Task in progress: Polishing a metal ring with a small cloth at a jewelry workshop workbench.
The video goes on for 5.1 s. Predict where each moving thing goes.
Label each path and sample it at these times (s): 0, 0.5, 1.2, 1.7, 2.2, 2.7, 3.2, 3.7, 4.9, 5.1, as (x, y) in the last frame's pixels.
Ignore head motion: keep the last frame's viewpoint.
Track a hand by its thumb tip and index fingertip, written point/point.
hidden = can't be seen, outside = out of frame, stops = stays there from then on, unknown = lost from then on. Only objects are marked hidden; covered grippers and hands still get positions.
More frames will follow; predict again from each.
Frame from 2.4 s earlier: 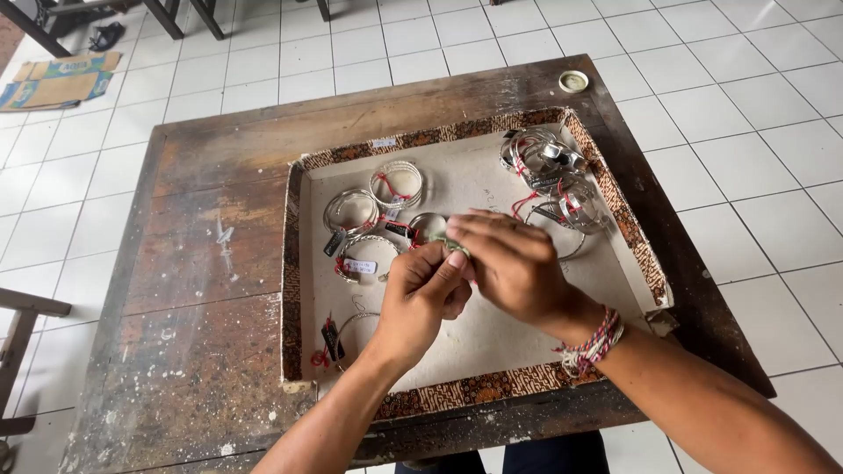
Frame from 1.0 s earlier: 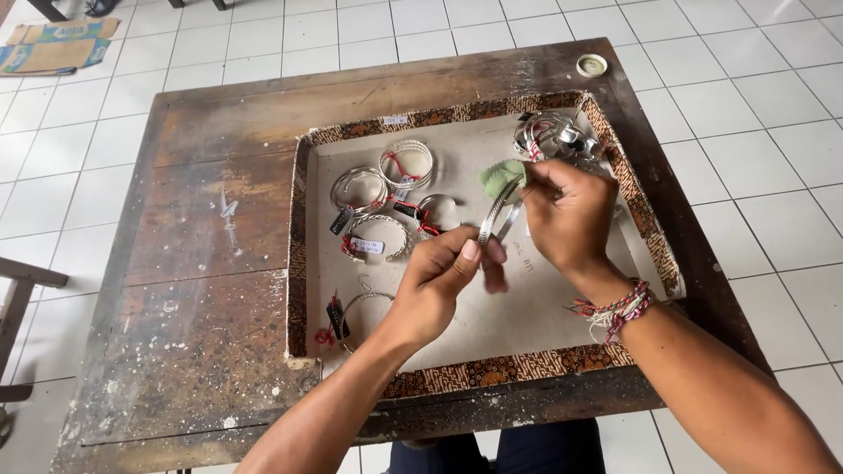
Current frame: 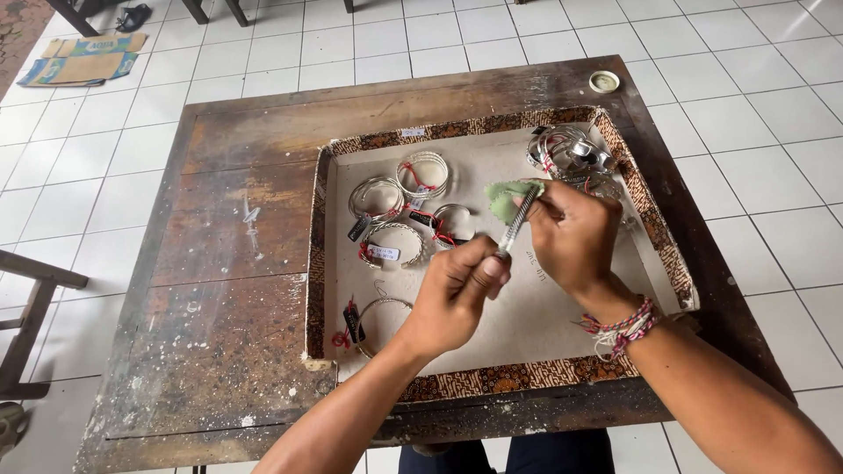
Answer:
silver bangle: (519, 220) (494, 244) (492, 256) (494, 246) (493, 248) (506, 237) (489, 250) (495, 250) (491, 252) (504, 243)
small green polishing cloth: (508, 198) (487, 226) (490, 245) (491, 234) (492, 235) (499, 212) (484, 231) (486, 228) (484, 230) (496, 217)
left hand: (500, 257)/(508, 285) (487, 244)/(501, 275) (495, 256)/(506, 274) (491, 251)/(502, 276) (490, 249)/(500, 278) (498, 253)/(509, 283) (484, 249)/(493, 279) (484, 249)/(496, 276) (490, 252)/(499, 285) (502, 263)/(504, 290)
right hand: (520, 193)/(521, 197) (503, 212)/(488, 214) (474, 248)/(482, 236) (503, 223)/(489, 223) (502, 220)/(491, 227) (521, 208)/(504, 203) (495, 224)/(484, 226) (503, 218)/(491, 222) (493, 234)/(483, 233) (510, 211)/(503, 203)

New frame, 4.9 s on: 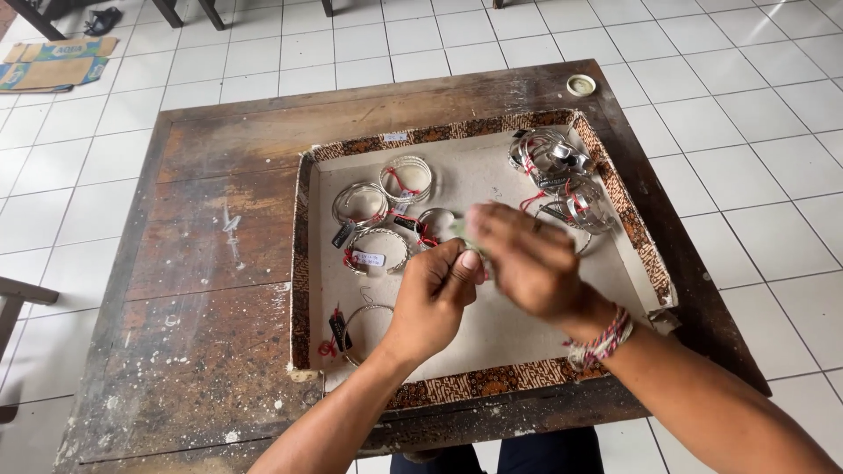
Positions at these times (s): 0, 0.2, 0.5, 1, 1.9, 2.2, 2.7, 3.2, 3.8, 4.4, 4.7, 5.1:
silver bangle: (476, 254) (487, 245) (487, 238) (519, 261) (491, 223) (495, 231) (478, 247) (487, 245) (498, 247) (483, 230) (464, 225) (481, 235)
small green polishing cloth: (468, 233) (479, 220) (474, 218) (451, 254) (459, 231) (487, 205) (475, 232) (469, 220) (454, 241) (465, 225) (476, 226) (482, 209)
left hand: (474, 254)/(484, 287) (486, 265)/(489, 292) (479, 258)/(490, 286) (519, 313)/(517, 320) (472, 263)/(488, 283) (480, 260)/(489, 283) (474, 257)/(484, 279) (474, 266)/(482, 291) (487, 279)/(488, 300) (477, 266)/(489, 256) (448, 249)/(469, 253) (475, 258)/(493, 277)
right hand: (476, 237)/(467, 236) (493, 213)/(486, 206) (490, 213)/(482, 207) (440, 251)/(443, 267) (456, 231)/(473, 249) (496, 200)/(488, 200) (485, 224)/(483, 226) (478, 219)/(480, 217) (458, 239)/(472, 241) (468, 224)/(477, 231) (470, 225)/(476, 232) (494, 208)/(494, 212)

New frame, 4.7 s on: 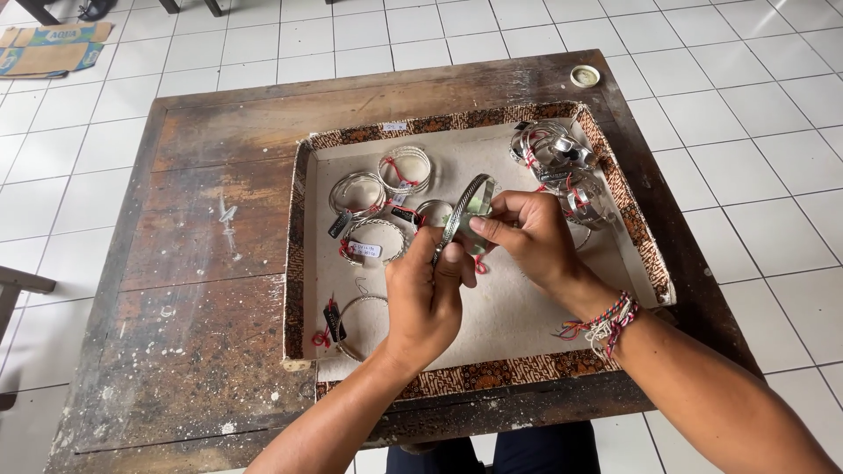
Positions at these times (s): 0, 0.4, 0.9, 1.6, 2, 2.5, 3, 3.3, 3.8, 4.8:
silver bangle: (465, 217) (482, 228) (491, 230) (472, 229) (473, 228) (480, 248) (495, 244) (498, 234) (487, 224) (475, 248)
small green polishing cloth: (477, 219) (483, 202) (486, 206) (483, 205) (483, 207) (476, 225) (462, 216) (450, 235) (488, 204) (471, 233)
left hand: (449, 242)/(470, 246) (477, 252)/(494, 271) (485, 255)/(507, 270) (448, 230)/(471, 253) (445, 228)/(464, 272) (466, 237)/(478, 277) (482, 283)/(491, 315) (478, 274)/(488, 304) (465, 248)/(476, 287) (470, 244)/(479, 280)
right hand: (471, 218)/(477, 225) (496, 201)/(496, 205) (498, 198)/(493, 194) (493, 204)/(490, 205) (496, 202)/(493, 207) (500, 213)/(479, 215) (464, 217)/(461, 219) (457, 228)/(457, 232) (482, 202)/(483, 196) (486, 217)/(468, 222)

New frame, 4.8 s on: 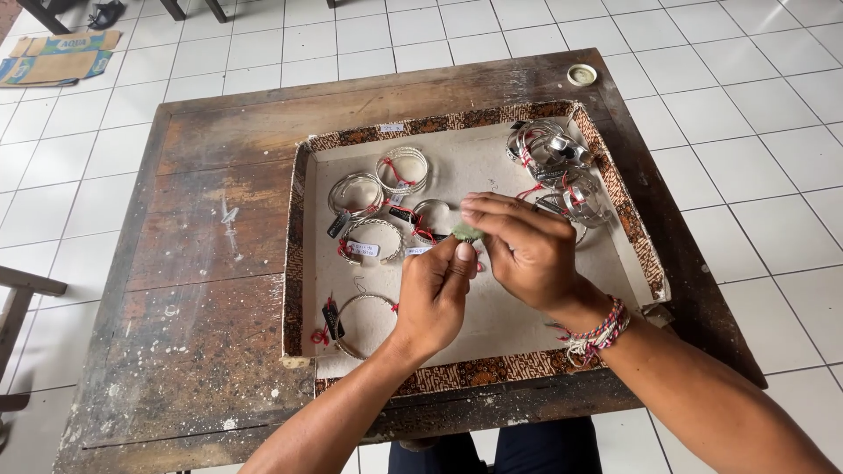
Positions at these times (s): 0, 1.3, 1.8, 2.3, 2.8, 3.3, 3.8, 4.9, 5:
silver bangle: (470, 246) (478, 247) (472, 248) (481, 231) (480, 230) (482, 237) (473, 245) (484, 239) (476, 251)
small green polishing cloth: (466, 232) (468, 227) (466, 232) (472, 208) (471, 210) (476, 215) (468, 232) (476, 213) (466, 236)
left hand: (466, 242)/(474, 278) (479, 256)/(487, 290) (469, 250)/(477, 286) (474, 254)/(479, 290) (473, 252)/(478, 286) (479, 249)/(479, 286) (475, 245)/(479, 282) (483, 260)/(482, 292) (470, 246)/(475, 282)
right hand: (481, 216)/(463, 221) (471, 231)/(471, 220) (472, 224)/(465, 220) (488, 203)/(482, 200) (489, 206)/(483, 199) (493, 206)/(480, 200) (480, 219)/(464, 220) (498, 209)/(484, 203) (474, 227)/(459, 224)

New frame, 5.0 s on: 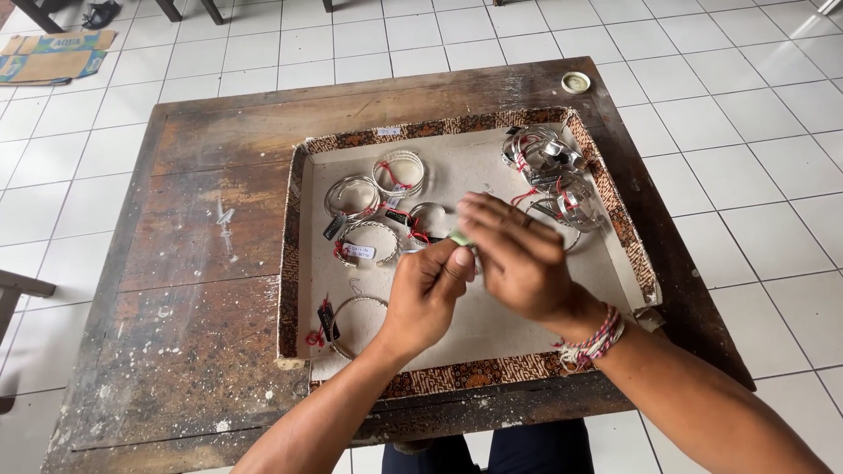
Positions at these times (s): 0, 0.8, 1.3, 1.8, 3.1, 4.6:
silver bangle: (472, 253) (481, 232) (514, 224) (485, 223) (465, 228) (491, 241)
small green polishing cloth: (462, 238) (478, 211) (481, 205) (472, 209) (493, 209) (488, 207)
left hand: (466, 248)/(471, 284) (478, 256)/(494, 252) (494, 267)/(497, 269) (482, 262)/(479, 278) (433, 228)/(449, 258) (496, 275)/(506, 304)
right hand: (470, 229)/(455, 226) (493, 199)/(480, 194) (481, 193)/(488, 204) (483, 193)/(484, 199) (501, 206)/(489, 185) (507, 199)/(488, 196)

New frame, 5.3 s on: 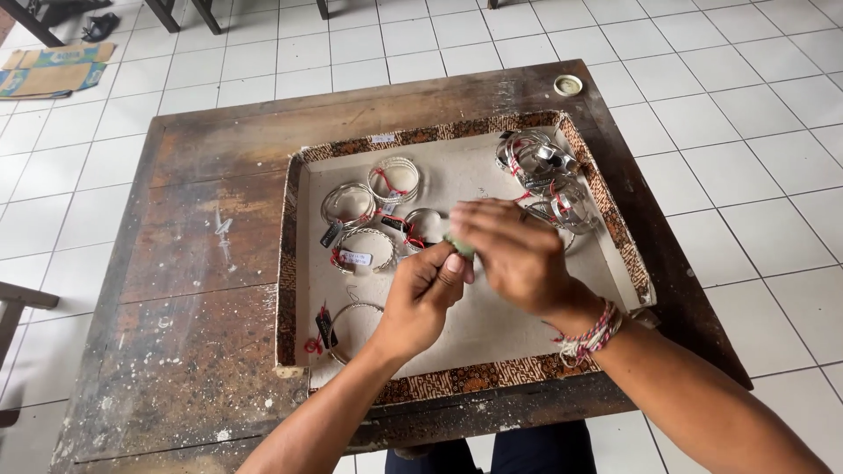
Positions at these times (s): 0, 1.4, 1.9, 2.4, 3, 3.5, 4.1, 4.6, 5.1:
silver bangle: (468, 259) (467, 252) (463, 236) (477, 242) (476, 242) (471, 247) (461, 259) (452, 252) (452, 255)
small green polishing cloth: (460, 244) (462, 235) (458, 222) (470, 220) (467, 220) (468, 227) (458, 247) (446, 241) (446, 245)
left hand: (459, 256)/(474, 285) (465, 259)/(480, 286) (453, 248)/(472, 275) (474, 273)/(481, 295) (463, 264)/(476, 293) (466, 264)/(488, 273) (459, 262)/(475, 280) stops
right hand: (461, 238)/(452, 236) (466, 225)/(460, 223) (479, 216)/(463, 205) (485, 208)/(471, 204) (493, 207)/(475, 202) (475, 215)/(463, 206) (461, 238)/(450, 231) (456, 250)/(443, 249) (451, 247)/(440, 242)

